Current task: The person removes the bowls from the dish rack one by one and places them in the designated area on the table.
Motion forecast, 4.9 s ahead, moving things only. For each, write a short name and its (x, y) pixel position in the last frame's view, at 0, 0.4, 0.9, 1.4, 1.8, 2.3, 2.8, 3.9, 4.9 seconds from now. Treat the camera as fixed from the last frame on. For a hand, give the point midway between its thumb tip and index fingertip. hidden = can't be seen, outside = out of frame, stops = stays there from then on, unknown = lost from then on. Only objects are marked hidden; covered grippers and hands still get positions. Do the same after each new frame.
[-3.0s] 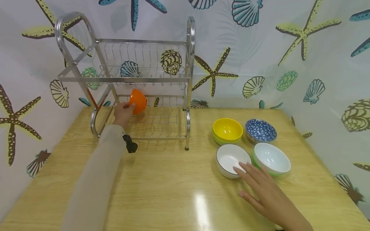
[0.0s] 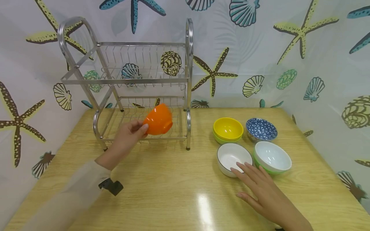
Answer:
orange bowl: (158, 120) (169, 128) (183, 145) (192, 157) (202, 169) (211, 173) (216, 175) (236, 162) (278, 153)
left hand: (152, 125) (160, 134) (173, 148) (181, 161) (188, 175) (198, 180) (203, 181) (196, 166) (179, 158)
right hand: (233, 178) (232, 179) (230, 179) (227, 179) (227, 178) (225, 183) (226, 188) (246, 176) (278, 161)

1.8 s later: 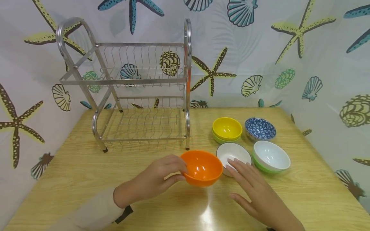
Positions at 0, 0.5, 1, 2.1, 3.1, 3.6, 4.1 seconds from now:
orange bowl: (201, 168) (210, 172) (216, 174) (235, 161) (277, 153) (273, 153) (274, 153)
left hand: (187, 174) (197, 179) (202, 181) (195, 166) (179, 158) (177, 157) (174, 158)
right hand: (226, 178) (224, 183) (225, 188) (245, 175) (277, 160) (275, 163) (274, 164)

